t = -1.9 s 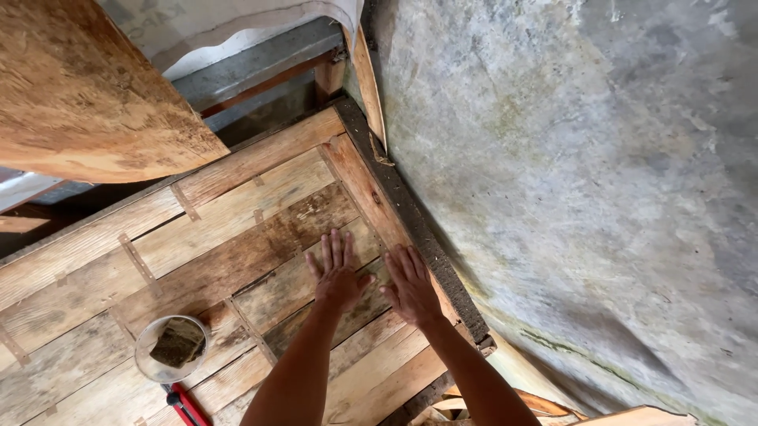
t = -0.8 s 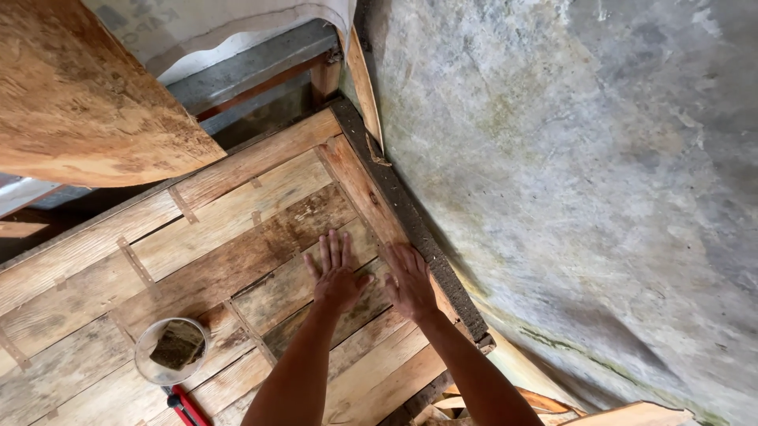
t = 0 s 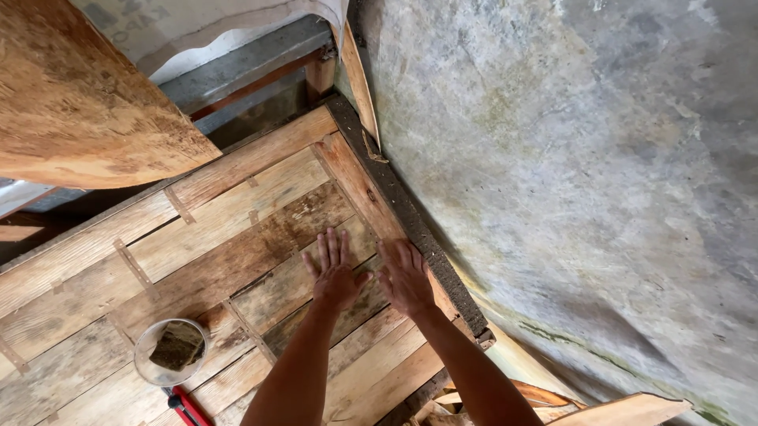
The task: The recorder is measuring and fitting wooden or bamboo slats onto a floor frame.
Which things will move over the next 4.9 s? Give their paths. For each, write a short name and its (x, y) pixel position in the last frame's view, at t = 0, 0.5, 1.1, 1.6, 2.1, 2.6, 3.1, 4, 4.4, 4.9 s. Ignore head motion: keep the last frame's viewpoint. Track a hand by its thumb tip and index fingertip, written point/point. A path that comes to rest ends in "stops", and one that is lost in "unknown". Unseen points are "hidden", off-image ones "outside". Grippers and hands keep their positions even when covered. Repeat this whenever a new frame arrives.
left hand: (373, 274)/(343, 231) (374, 273)/(345, 230) (374, 274)/(345, 231) (377, 274)/(346, 231) (356, 273)/(334, 235) (335, 282)/(313, 250) (333, 283)/(314, 250) (322, 316)/(312, 287) (310, 375)/(297, 345) outside
right hand: (379, 271)/(384, 240) (381, 281)/(385, 249) (374, 279)/(384, 245) (375, 279)/(392, 244) (383, 279)/(393, 243) (370, 273)/(379, 239) (368, 274)/(374, 242) (386, 274)/(381, 245) (395, 296)/(396, 267) (367, 381)/(373, 376)

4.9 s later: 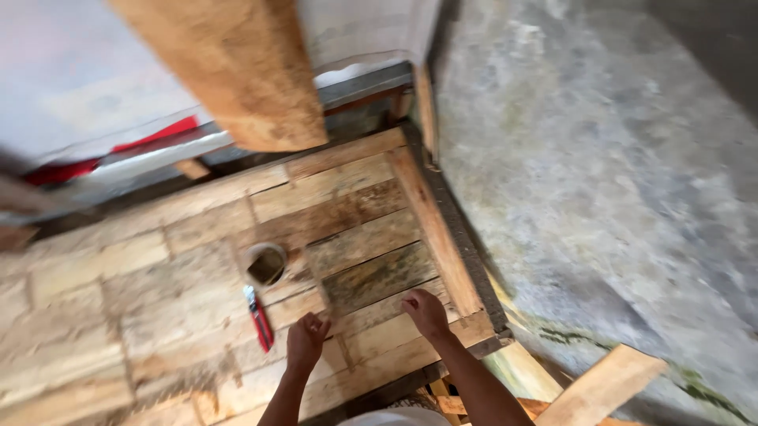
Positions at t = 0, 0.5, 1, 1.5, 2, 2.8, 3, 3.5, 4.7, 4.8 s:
long curled strip of brown paper tape: (148, 399) (148, 399) outside outside (168, 420) outside outside outside (192, 401) (192, 400)
short piece of brown paper tape: hidden hidden hidden hidden hidden hidden hidden (339, 338) (318, 333) (317, 335)
left hand: (328, 324)/(317, 331) (269, 345)/(268, 347) (219, 395)/(199, 404) (275, 363)/(276, 352) (311, 351)/(321, 337) (309, 357)/(311, 356) (312, 357)/(314, 355) (296, 350)/(299, 344) (317, 340)/(323, 343) (315, 338)/(320, 342)
right hand: (401, 304)/(405, 303) (375, 316)/(377, 319) (357, 329)/(355, 323) (332, 343)/(332, 338) (312, 363)/(314, 348) (323, 349)/(325, 344) (317, 357)/(321, 353) (331, 334)/(339, 339) (322, 320)/(321, 308) (318, 324)/(326, 327)

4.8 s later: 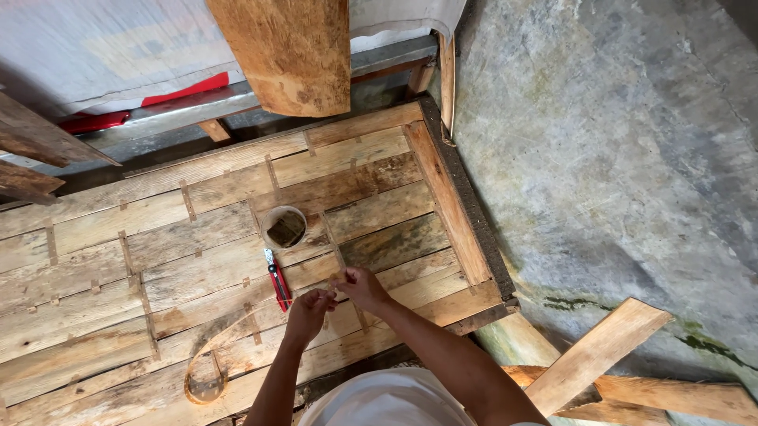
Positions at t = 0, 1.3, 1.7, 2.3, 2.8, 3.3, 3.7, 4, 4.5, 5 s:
short piece of brown paper tape: (332, 291) (291, 224) (289, 220) (289, 223) (289, 224) (290, 225) (290, 225) (286, 230) (285, 235) (300, 234)
left hand: (330, 293)/(334, 298) (284, 232)/(280, 235) (283, 230)/(280, 234) (286, 230)/(281, 232) (285, 231)/(280, 233) (286, 233)/(282, 236) (287, 237)/(284, 241) (283, 242)/(282, 244) (279, 248)/(278, 252) (282, 256)/(285, 263)
right hand: (333, 281)/(340, 285) (292, 223)/(298, 223) (292, 215)/(296, 208) (289, 224)/(304, 210) (284, 224)/(303, 209) (288, 226)/(304, 210) (289, 221)/(304, 213) (287, 221)/(304, 213) (284, 220)/(304, 214) (322, 213)/(323, 217)

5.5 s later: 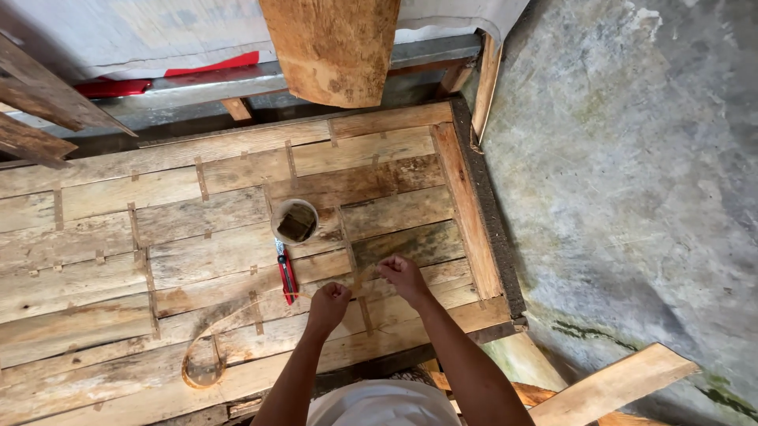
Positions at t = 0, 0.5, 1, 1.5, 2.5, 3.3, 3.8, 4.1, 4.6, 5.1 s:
short piece of brown paper tape: (365, 277) (374, 290) (382, 295) (397, 274) (369, 255) (367, 255) (367, 255) (366, 255) (373, 253) (379, 258)
left hand: (348, 291)/(346, 297) (359, 305)/(355, 313) (368, 307)/(364, 315) (390, 291)/(391, 296) (370, 273)/(376, 276) (370, 272)/(376, 276) (370, 273)/(374, 276) (369, 269)/(373, 273) (380, 264)/(377, 267) (393, 270)/(393, 269)
right hand: (379, 265)/(378, 265) (393, 269)/(389, 275) (394, 277)/(393, 280) (404, 252)/(407, 254) (365, 235)/(368, 231) stops

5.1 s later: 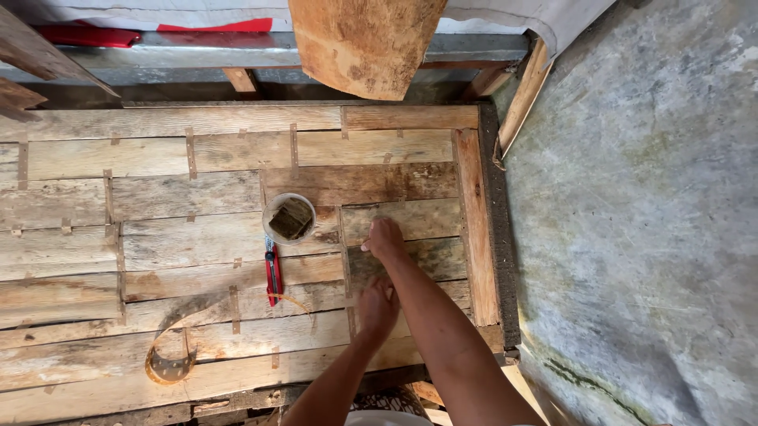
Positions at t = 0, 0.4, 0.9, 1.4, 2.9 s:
short piece of brown paper tape: (380, 270) (387, 278) (362, 268) (353, 266) (398, 304)
left hand: (394, 288)/(394, 287) (382, 291)/(380, 289) (355, 287)/(352, 286) (348, 284)/(350, 288) (386, 314)/(392, 321)
right hand: (365, 245)/(374, 235) (365, 249)/(377, 239) (366, 247)/(380, 236) (367, 239)/(382, 234) (408, 289)/(415, 291)

